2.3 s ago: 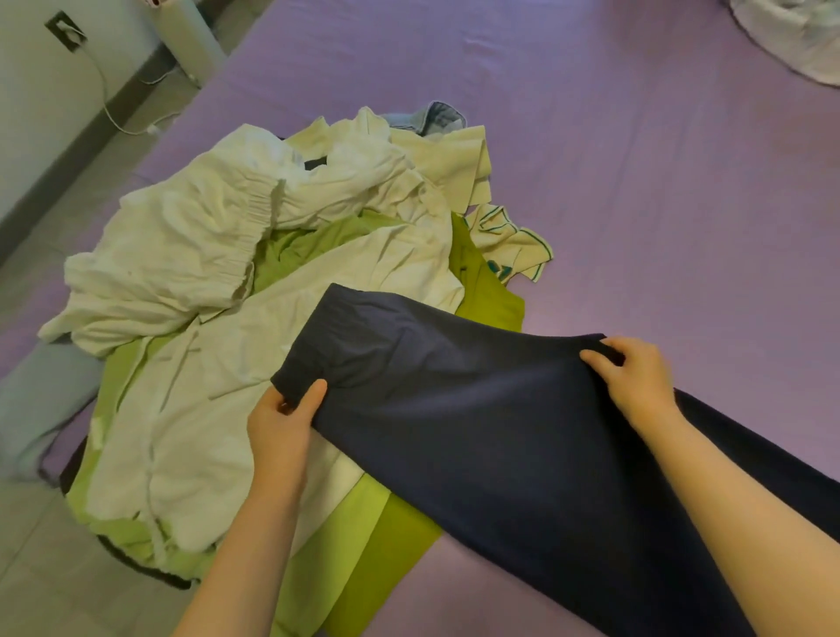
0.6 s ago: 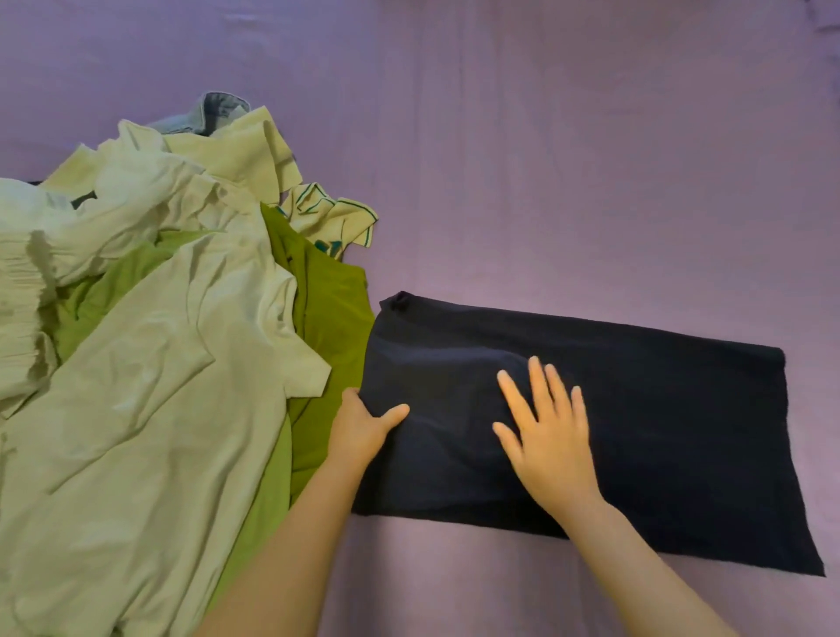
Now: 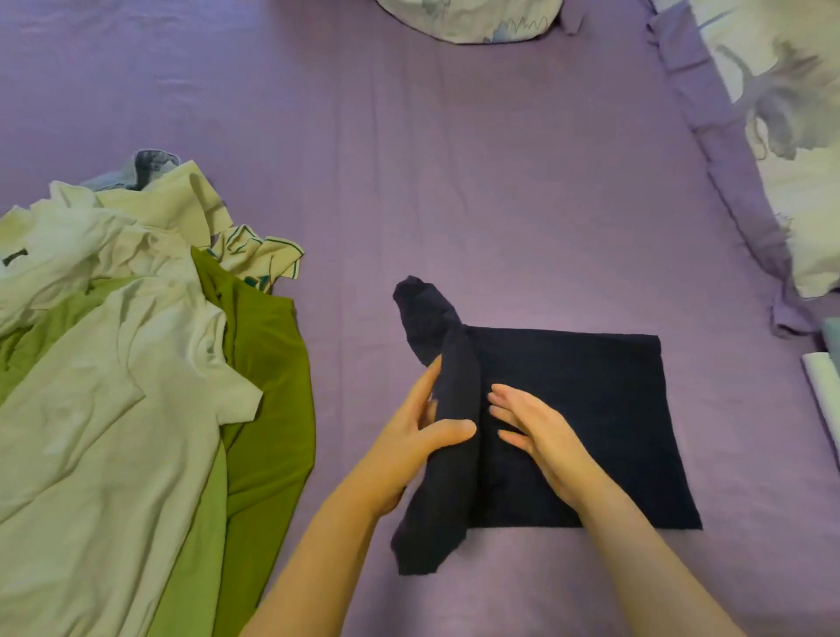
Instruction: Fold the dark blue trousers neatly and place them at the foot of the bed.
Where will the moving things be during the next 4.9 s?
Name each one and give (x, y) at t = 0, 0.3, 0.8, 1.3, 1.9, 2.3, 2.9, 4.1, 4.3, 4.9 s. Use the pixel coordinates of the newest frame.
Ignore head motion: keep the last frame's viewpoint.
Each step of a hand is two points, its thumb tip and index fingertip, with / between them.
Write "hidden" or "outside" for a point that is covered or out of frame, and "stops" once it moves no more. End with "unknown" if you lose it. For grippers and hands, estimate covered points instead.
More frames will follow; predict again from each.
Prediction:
dark blue trousers: (538, 427) (576, 427) (574, 435) (592, 423) outside outside outside outside stops
left hand: (476, 423)/(455, 358) (640, 455)/(631, 415) (534, 449)/(502, 439) (567, 407)/(539, 394) outside/(814, 368) outside outside outside outside outside
right hand: (501, 392)/(486, 384) (634, 409)/(632, 394) (646, 425)/(665, 404) (680, 429)/(684, 401) outside outside outside outside outside/(834, 617) outside

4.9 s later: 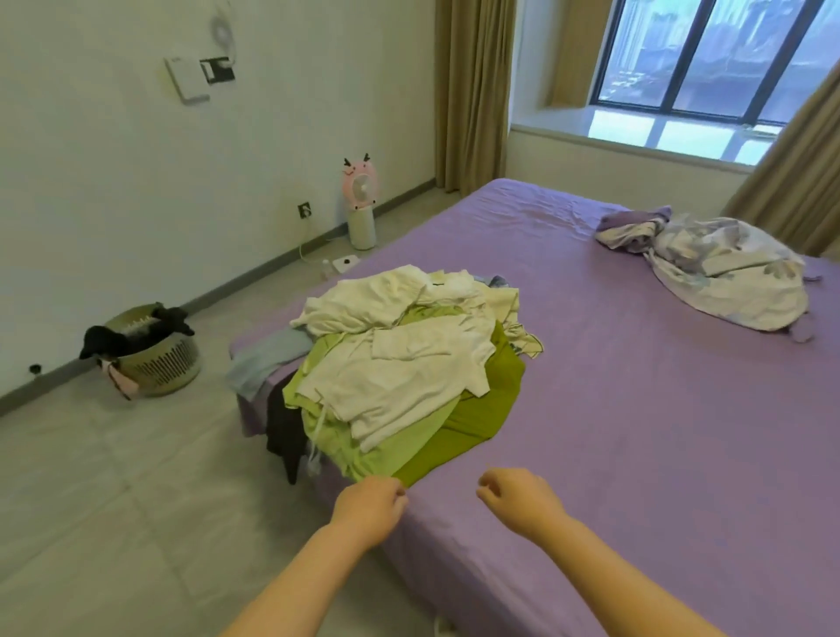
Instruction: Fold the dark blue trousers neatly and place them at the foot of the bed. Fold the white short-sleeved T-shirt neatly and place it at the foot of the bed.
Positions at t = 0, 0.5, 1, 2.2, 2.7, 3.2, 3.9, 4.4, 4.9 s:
white short-sleeved T-shirt: (400, 374) (400, 374) (400, 374) (427, 342) (485, 287) (545, 258) (633, 373) (749, 466) (679, 527)
left hand: (403, 493)/(402, 496) (413, 392)/(406, 403) (434, 330)/(429, 342) (435, 258)/(427, 262) (445, 198)/(446, 203) (499, 170)/(493, 165) (591, 177)/(591, 186) (688, 308)/(672, 319) (618, 418)/(622, 422)
right hand: (479, 484)/(479, 480) (462, 381)/(478, 391) (472, 338)/(474, 348) (497, 278)/(498, 281) (564, 213)/(561, 220) (673, 173)/(677, 191) outside outside (828, 544)/outside

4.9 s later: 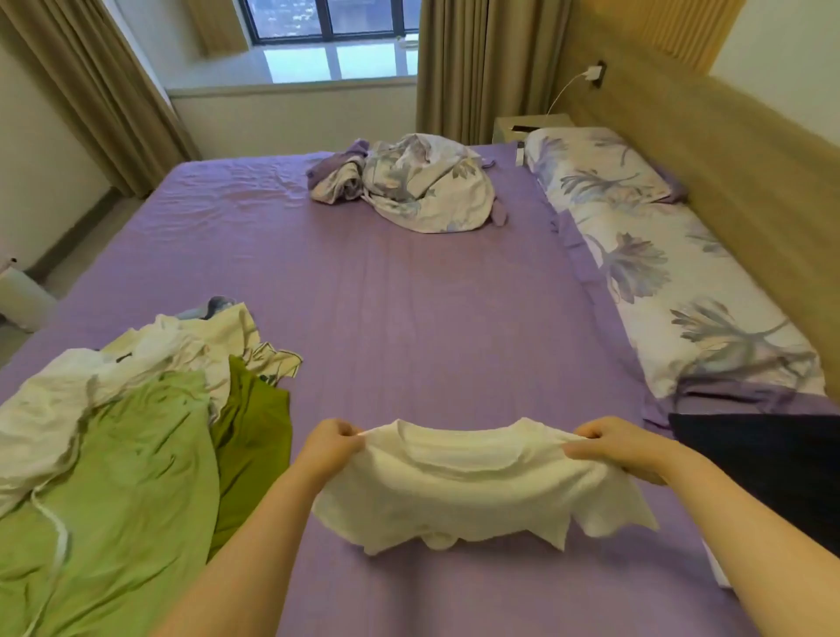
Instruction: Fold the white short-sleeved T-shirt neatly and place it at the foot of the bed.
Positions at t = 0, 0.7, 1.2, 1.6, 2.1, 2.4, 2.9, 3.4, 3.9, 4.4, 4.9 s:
white short-sleeved T-shirt: (472, 493) (456, 446) (461, 402) (454, 394) (474, 398) (473, 400) (476, 403) (459, 415) (461, 412) (440, 394) (442, 396)
left hand: (362, 441)/(364, 449) (379, 376)/(373, 387) (402, 347)/(396, 341) (497, 357)/(505, 342) (503, 339)/(502, 339) (512, 342)/(514, 341) (503, 343)/(501, 332) (454, 391)/(447, 370) (370, 373)/(360, 357) (341, 356)/(338, 359) (348, 383)/(348, 385)
right hand: (565, 452)/(579, 465) (528, 384)/(531, 392) (519, 336)/(523, 336) (525, 378)/(525, 368) (543, 357)/(547, 360) (529, 372)/(538, 363) (557, 369)/(574, 356) (523, 392)/(515, 367) (393, 390)/(390, 368) (366, 398)/(370, 369) (390, 360)/(380, 345)

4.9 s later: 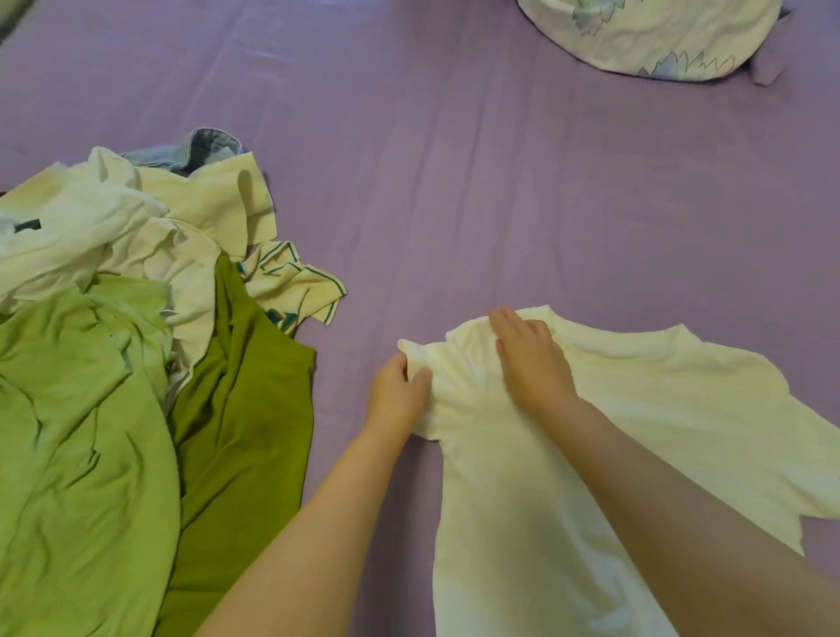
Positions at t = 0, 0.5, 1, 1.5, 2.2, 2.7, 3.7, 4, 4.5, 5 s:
white short-sleeved T-shirt: (623, 479) (617, 461) (636, 514) (644, 566) (630, 594) (647, 609) (645, 621) (633, 605) (612, 502) (621, 483)
left hand: (423, 371)/(423, 375) (406, 365)/(398, 372) (477, 547)/(449, 522) outside outside outside outside outside/(693, 625) (754, 499)/(756, 457) (779, 497)/(767, 415)
right hand: (507, 341)/(494, 304) (468, 375)/(472, 337) (500, 564)/(503, 506) outside outside outside outside outside/(768, 618) (810, 476)/outside outside/(833, 475)

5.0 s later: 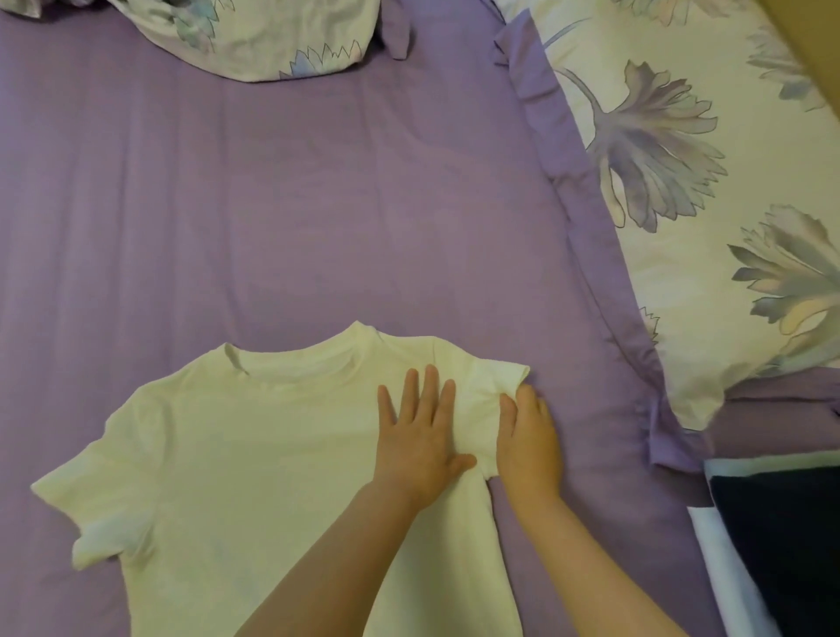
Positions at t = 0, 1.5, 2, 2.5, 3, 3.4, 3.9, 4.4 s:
white short-sleeved T-shirt: (308, 506) (309, 520) (285, 532) (315, 558) (334, 600) outside (263, 628) (266, 522)
left hand: (472, 445)/(446, 373) (76, 476)/(70, 474) (150, 460)/(172, 424) (201, 500)/(191, 450) outside outside outside (112, 479)/(112, 506)
right hand: (508, 398)/(507, 406) (141, 486)/(157, 402) (227, 459)/(238, 416) (242, 524)/(248, 459) outside outside outside (339, 481)/(336, 493)

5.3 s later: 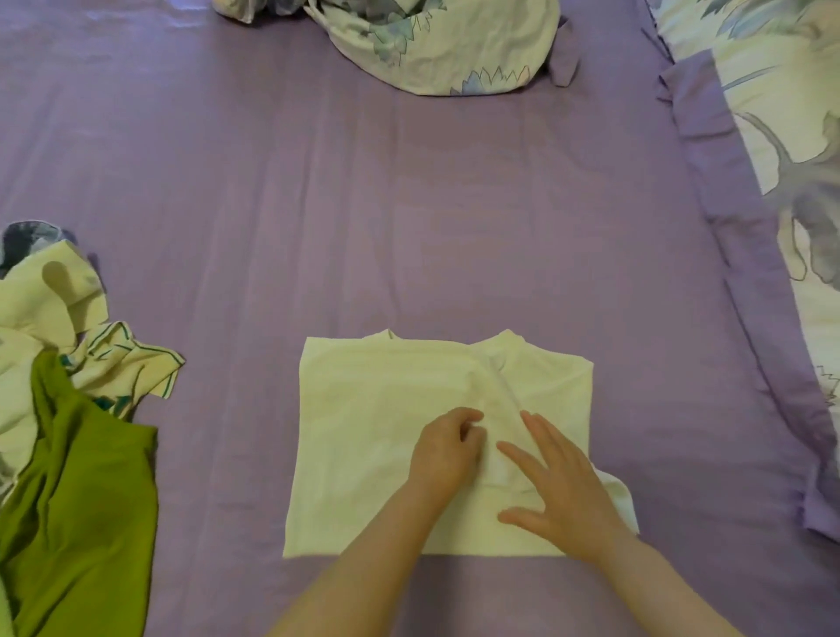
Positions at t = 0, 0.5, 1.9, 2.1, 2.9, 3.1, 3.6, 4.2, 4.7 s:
white short-sleeved T-shirt: (446, 447) (452, 444) (373, 441) (372, 443) (535, 415) (646, 396) (650, 422) (644, 433) (644, 433)
left hand: (475, 427)/(481, 414) (487, 388)/(504, 361) (321, 409)/(322, 383) (317, 432)/(298, 411) (477, 378)/(486, 371) (585, 354)/(591, 343) (610, 488)/(580, 462) outside/(488, 607) outside
right hand: (496, 512)/(496, 443) (602, 375)/(597, 383) (292, 479)/(316, 403) (334, 472)/(333, 432) (595, 389)/(591, 361) (721, 376)/(715, 349) (710, 506)/(717, 486) (595, 629)/(591, 567) outside

